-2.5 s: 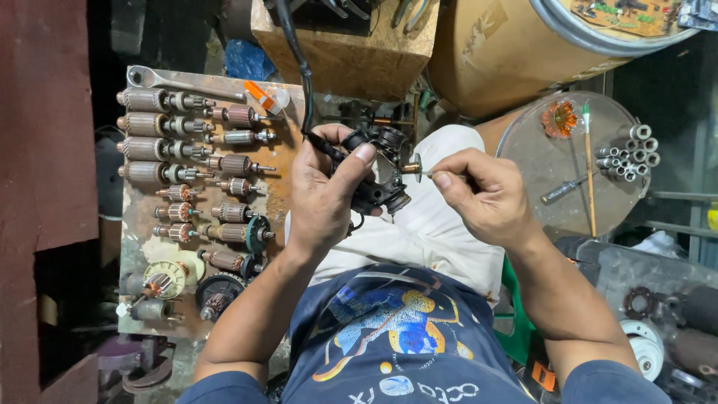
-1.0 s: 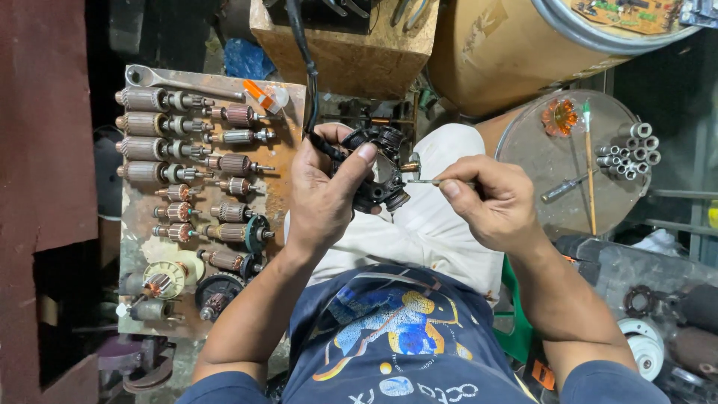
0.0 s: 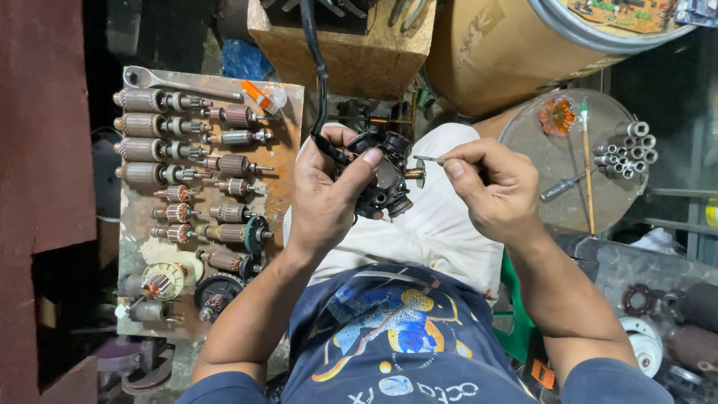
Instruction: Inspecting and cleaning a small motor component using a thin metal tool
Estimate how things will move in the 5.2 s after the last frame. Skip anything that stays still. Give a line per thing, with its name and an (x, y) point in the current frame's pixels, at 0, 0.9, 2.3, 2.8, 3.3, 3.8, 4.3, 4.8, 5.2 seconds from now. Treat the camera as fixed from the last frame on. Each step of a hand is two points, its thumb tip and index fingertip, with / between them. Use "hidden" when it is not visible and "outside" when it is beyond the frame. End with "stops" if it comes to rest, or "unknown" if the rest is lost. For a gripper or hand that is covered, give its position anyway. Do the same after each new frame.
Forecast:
black motor stator with copper coil and cable: (379, 175) (379, 176) (370, 165) (371, 163) (376, 159) (379, 156) (378, 153) (382, 156) (384, 158)
thin greenish metal tool: (438, 159) (433, 158) (427, 177) (432, 170) (439, 154) (441, 149) (440, 147) (440, 159) (445, 153)
left hand: (370, 151)/(359, 147) (372, 152)/(361, 146) (362, 142)/(351, 139) (362, 142)/(351, 138) (372, 137)/(364, 137) (383, 129)/(373, 131) (377, 127)/(371, 130) (381, 130)/(373, 132) (383, 133)/(376, 133)
right hand: (451, 161)/(443, 165) (448, 158)/(440, 162) (441, 176)/(434, 184) (450, 170)/(442, 173) (453, 155)/(445, 158) (456, 149)/(444, 150) (454, 153)/(443, 150) (451, 163)/(446, 163) (459, 155)/(451, 156)

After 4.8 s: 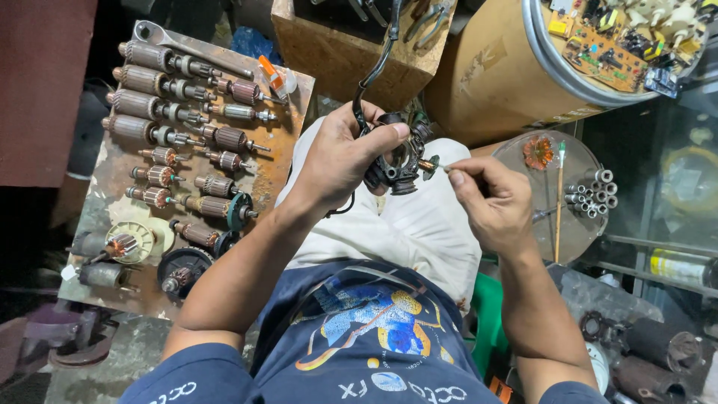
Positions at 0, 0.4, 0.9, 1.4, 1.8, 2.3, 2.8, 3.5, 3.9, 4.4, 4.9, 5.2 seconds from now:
thin greenish metal tool: (444, 167) (450, 163) (444, 177) (438, 189) (444, 183) (440, 191) (444, 190) (446, 170) (447, 162) (437, 180) (435, 184) (445, 160)
left hand: (399, 128)/(389, 130) (400, 132)/(391, 132) (401, 130)/(392, 133) (403, 132)/(391, 131) (405, 132)/(392, 133) (400, 130)/(388, 131) (398, 132)/(386, 133) (398, 136)/(387, 136) (399, 134)/(387, 135) (393, 132)/(382, 132) (387, 130)/(376, 129) (387, 137)/(377, 133)
right hand: (454, 173)/(449, 172) (463, 167)/(455, 166) (453, 181)/(447, 182) (451, 192)/(446, 195) (455, 186)/(449, 188) (454, 197)/(450, 199) (457, 195)/(453, 195) (458, 176)/(453, 177) (460, 167)/(453, 168) (451, 184)/(444, 185) (451, 187)/(443, 190) (457, 163)/(450, 167)

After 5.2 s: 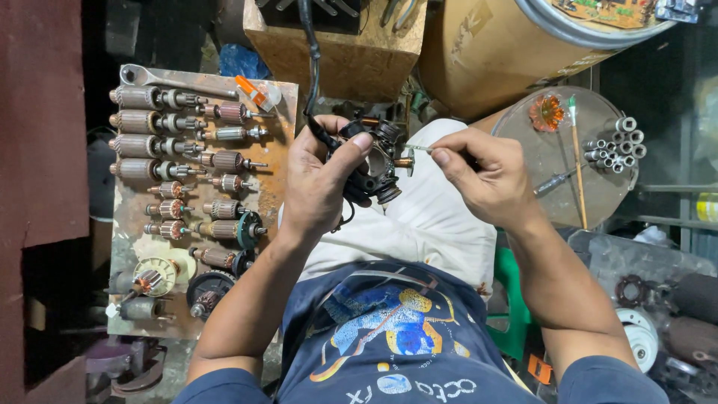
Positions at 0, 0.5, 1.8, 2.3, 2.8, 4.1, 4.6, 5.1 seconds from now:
black motor stator with copper coil and cable: (369, 162) (364, 160) (362, 162) (362, 151) (367, 127) (341, 67) (337, 73) (336, 77)
thin greenish metal tool: (426, 149) (423, 161) (421, 149) (413, 146) (415, 132) hidden hidden hidden
left hand: (361, 136)/(354, 133) (357, 134)/(348, 131) (359, 134)/(350, 134) (356, 122)/(349, 121) (355, 98)/(346, 96) (323, 51)/(320, 48) (318, 59)/(316, 52) (316, 64)/(315, 59)
right hand: (440, 150)/(433, 155) (436, 160)/(428, 168) (435, 149)/(428, 155) (423, 147)/(412, 146) (431, 131)/(406, 117) (395, 190)/(399, 187) (413, 189)/(412, 188) (414, 198)/(415, 198)

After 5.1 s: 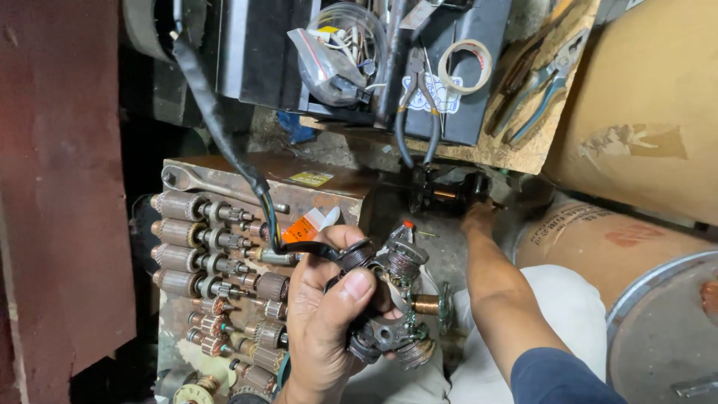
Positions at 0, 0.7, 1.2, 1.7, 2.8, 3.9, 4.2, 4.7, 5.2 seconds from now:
black motor stator with copper coil and cable: (388, 301) (383, 290) (395, 301) (383, 310) outside outside outside outside outside
left hand: (360, 281)/(361, 242) (353, 269)/(350, 230) (368, 278)/(367, 235) (354, 289)/(353, 244) outside outside outside outside outside
right hand: (474, 214)/(474, 214) (481, 213)/(485, 208) (458, 213)/(459, 191) (445, 195)/(450, 183) outside outside outside outside outside

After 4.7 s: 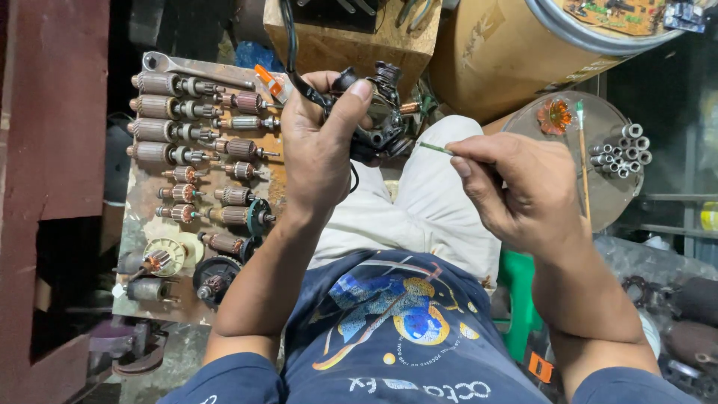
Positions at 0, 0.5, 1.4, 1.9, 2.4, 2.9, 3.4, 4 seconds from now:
black motor stator with copper coil and cable: (374, 112) (386, 138) (377, 148) (372, 149) (373, 149) (374, 156) stops
thin greenish metal tool: (441, 149) (442, 96) (426, 139) (421, 151) (420, 156) (427, 145) (427, 144) (425, 153)
left hand: (357, 92)/(353, 87) (373, 112)/(367, 111) (365, 118)/(356, 118) (360, 120)/(352, 120) (360, 121)/(351, 120) (363, 125)/(356, 125) (368, 130)/(358, 128) (366, 131)/(358, 129)
right hand: (459, 162)/(455, 149) (459, 103)/(457, 100) (441, 140)/(432, 142) (437, 151)/(427, 155) (438, 156)/(429, 162) (441, 148)/(432, 147) (441, 147)/(433, 150) (439, 152)/(430, 157)

